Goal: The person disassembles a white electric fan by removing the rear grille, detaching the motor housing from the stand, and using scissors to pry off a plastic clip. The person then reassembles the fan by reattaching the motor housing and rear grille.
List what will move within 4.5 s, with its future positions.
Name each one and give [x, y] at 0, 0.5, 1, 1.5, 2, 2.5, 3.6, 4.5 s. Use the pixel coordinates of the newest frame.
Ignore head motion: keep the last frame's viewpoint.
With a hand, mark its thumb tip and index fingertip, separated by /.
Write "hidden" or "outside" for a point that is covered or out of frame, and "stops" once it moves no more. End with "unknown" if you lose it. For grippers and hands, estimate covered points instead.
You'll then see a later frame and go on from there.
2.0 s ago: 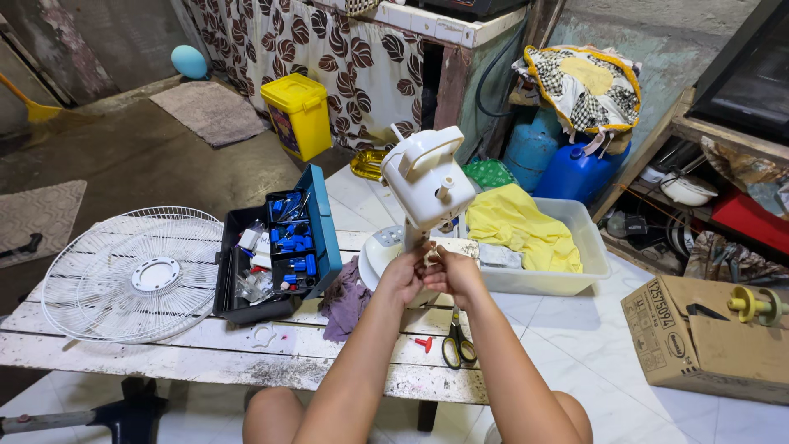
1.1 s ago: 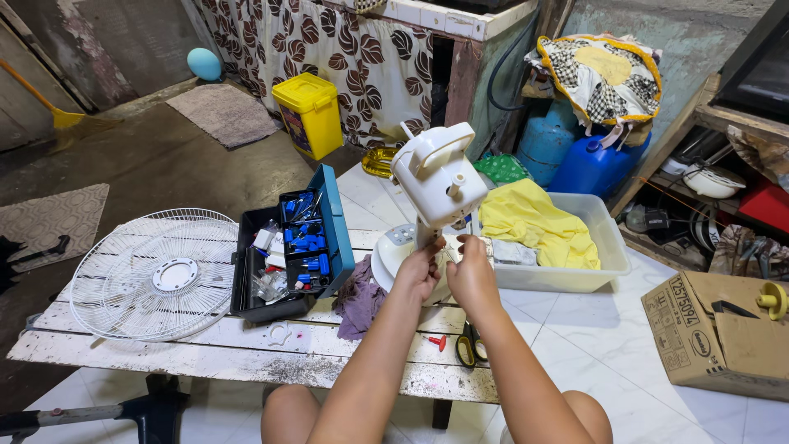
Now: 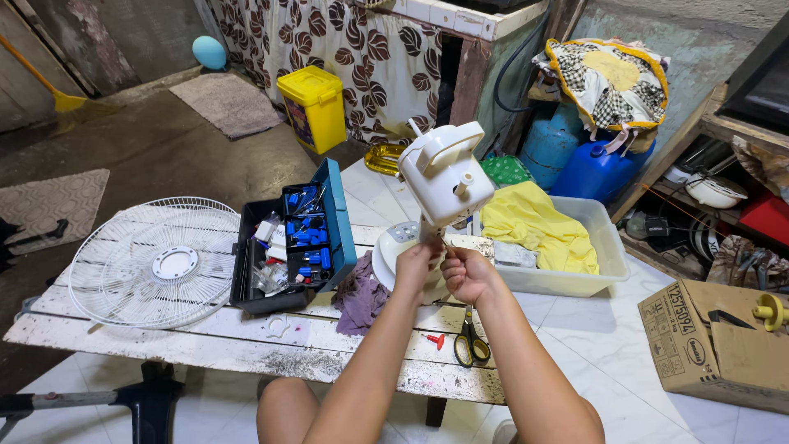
white electric fan body: [433, 215] [432, 213] [432, 213] [431, 213] [434, 214] [411, 180] [413, 175] [422, 208]
left hand: [432, 244]/[440, 249] [444, 246]/[441, 247] [433, 242]/[433, 248] [441, 250]/[423, 214] [445, 250]/[422, 220] [423, 220]/[408, 195] [423, 216]/[409, 190] [432, 242]/[414, 214]
right hand: [451, 250]/[455, 253] [458, 264]/[455, 244] [446, 260]/[446, 238] [446, 259]/[445, 237] [455, 260]/[460, 246] [479, 286]/[475, 282] [455, 288]/[450, 289] [456, 308]/[449, 311]

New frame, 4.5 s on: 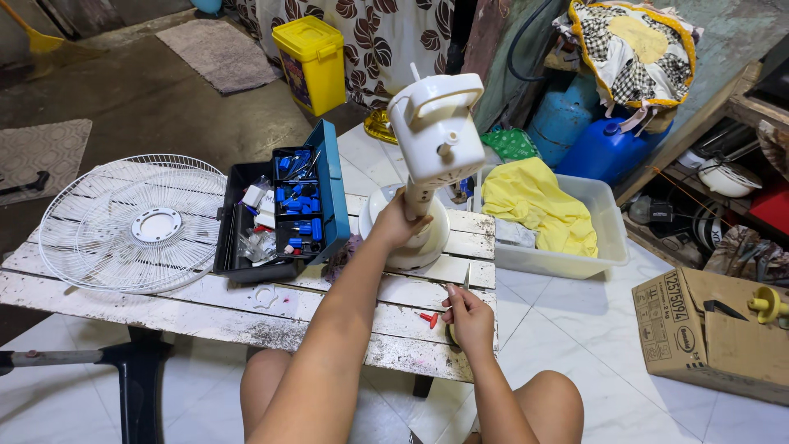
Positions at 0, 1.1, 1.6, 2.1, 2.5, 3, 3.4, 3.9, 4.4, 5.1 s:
white electric fan body: [423, 183] [434, 170] [439, 169] [440, 169] [437, 171] [443, 164] [432, 216] [424, 223] stops
purple rag: [343, 260] [343, 260] [343, 260] [343, 260] [383, 284] [354, 258] [304, 282] [316, 291] [332, 300] [328, 283]
left hand: [432, 220]/[414, 189] [449, 199]/[417, 182] [446, 204]/[397, 171] [466, 130]/[412, 82] [384, 295]/[379, 266] [341, 274]/[343, 257] [315, 284]/[309, 270] [344, 299]/[327, 275] [343, 282]/[333, 266] [334, 287]/[329, 274]
right hand: [452, 290]/[444, 292] [478, 295]/[470, 299] [447, 324]/[447, 325] [445, 304]/[454, 309] [426, 197]/[459, 173] [424, 173]/[444, 145] [424, 229]/[406, 211] [412, 233]/[404, 223] [412, 235]/[403, 223] [412, 237]/[406, 217]

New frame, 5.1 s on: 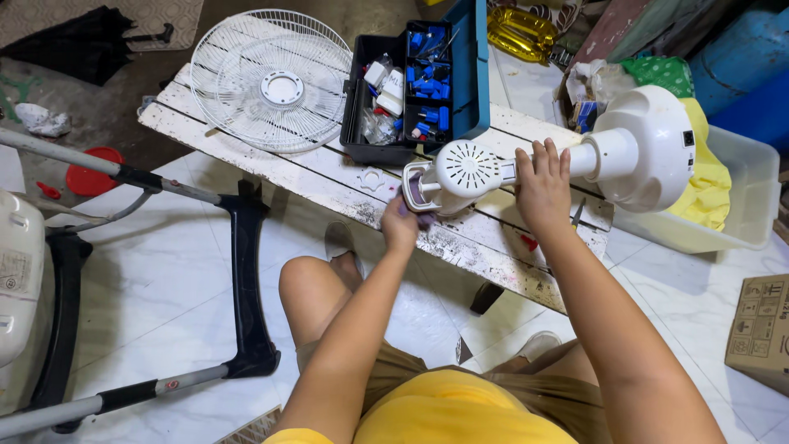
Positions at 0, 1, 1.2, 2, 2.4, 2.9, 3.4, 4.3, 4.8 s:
white electric fan body: [540, 166] [541, 166] [539, 167] [543, 176] [538, 174] [538, 181] [578, 165] [541, 163] [539, 161]
purple rag: [418, 201] [397, 178] [393, 169] [424, 150] [420, 151] [413, 158] [428, 128] [439, 136] [445, 141]
left hand: [415, 209]/[412, 195] [389, 178]/[388, 171] [388, 171]/[382, 163] [416, 141]/[428, 139] [409, 144]/[415, 134] [405, 147]/[408, 141] [417, 123]/[422, 110] [377, 180]/[379, 179] [383, 186]/[385, 188]
right hand: [519, 174]/[519, 150] [518, 185]/[516, 156] [518, 188]/[516, 157] [522, 195]/[522, 165] [503, 186]/[494, 171] [504, 193]/[498, 173] [532, 177]/[537, 152] [503, 174]/[502, 153] [505, 180]/[497, 157]

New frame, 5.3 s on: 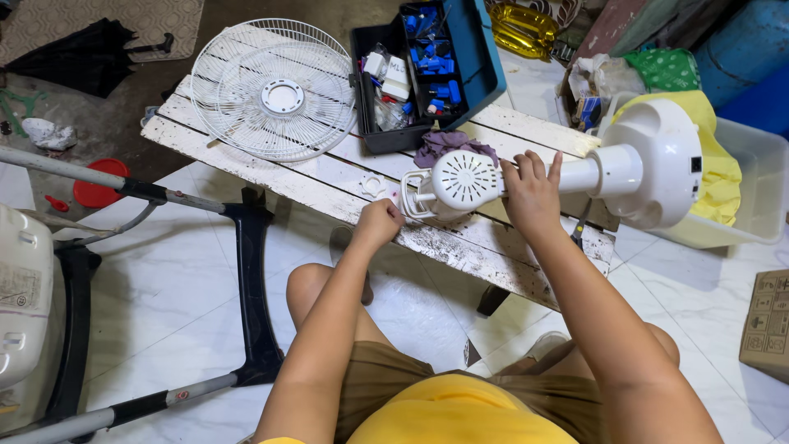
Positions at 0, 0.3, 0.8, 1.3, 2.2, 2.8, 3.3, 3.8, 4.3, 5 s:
white electric fan body: [545, 176] [540, 178] [544, 181] [544, 181] [547, 177] [547, 180] [549, 180] [548, 176] [554, 137] [569, 156]
left hand: [399, 215]/[395, 215] [424, 233]/[420, 229] [464, 240]/[467, 240] [474, 240]/[480, 241] [410, 189]/[414, 188] [412, 192]/[414, 187] [414, 191]/[415, 187] [406, 177]/[419, 182] [406, 113]/[410, 132] [475, 243]/[451, 200]
right hand: [505, 191]/[505, 159] [499, 200]/[502, 172] [472, 249]/[472, 238] [487, 241]/[487, 236] [512, 229]/[511, 219] [553, 215]/[546, 205] [560, 177]/[543, 200] [535, 163]/[527, 185] [558, 125]/[538, 150] [549, 153]/[543, 164]

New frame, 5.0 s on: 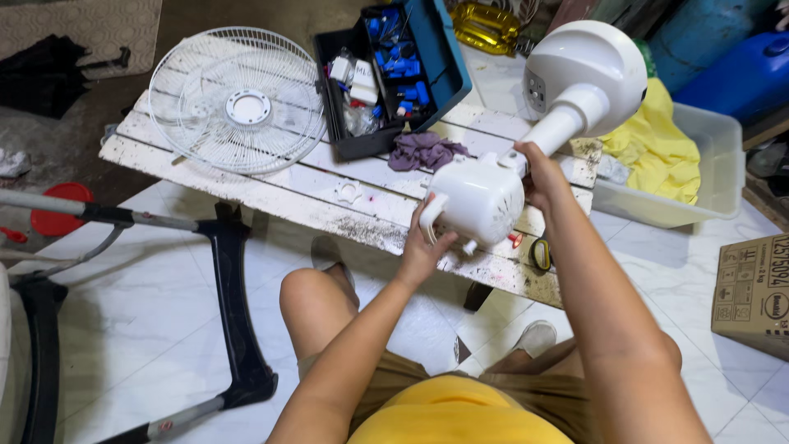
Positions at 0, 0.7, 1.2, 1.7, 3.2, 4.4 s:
white electric fan body: [538, 146] [537, 100] [384, 146] [368, 160] [369, 145] [372, 144]
left hand: [455, 237]/[429, 197] [391, 165]/[382, 136] [253, 181]/[276, 167] [257, 190]/[283, 177] [395, 144]/[398, 147] [394, 155]/[394, 157]
right hand: [519, 144]/[515, 155] [518, 126]/[526, 96] [417, 180]/[411, 151] [400, 189]/[399, 161] [413, 164]/[429, 155] [475, 238]/[473, 232]

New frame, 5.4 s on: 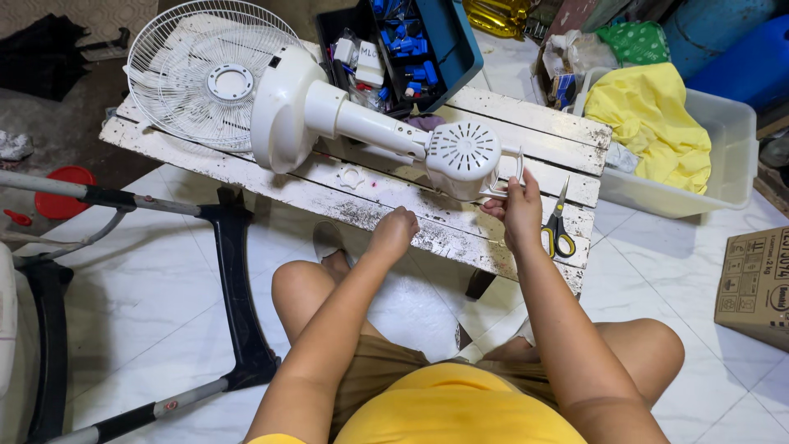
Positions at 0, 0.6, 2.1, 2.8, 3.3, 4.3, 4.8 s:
left hand: [418, 225]/[414, 225] [430, 195]/[431, 194] [437, 197]/[435, 192] [433, 196]/[431, 192] [437, 196]/[436, 193] stops
right hand: [512, 180]/[520, 170] [508, 182]/[498, 180] stops

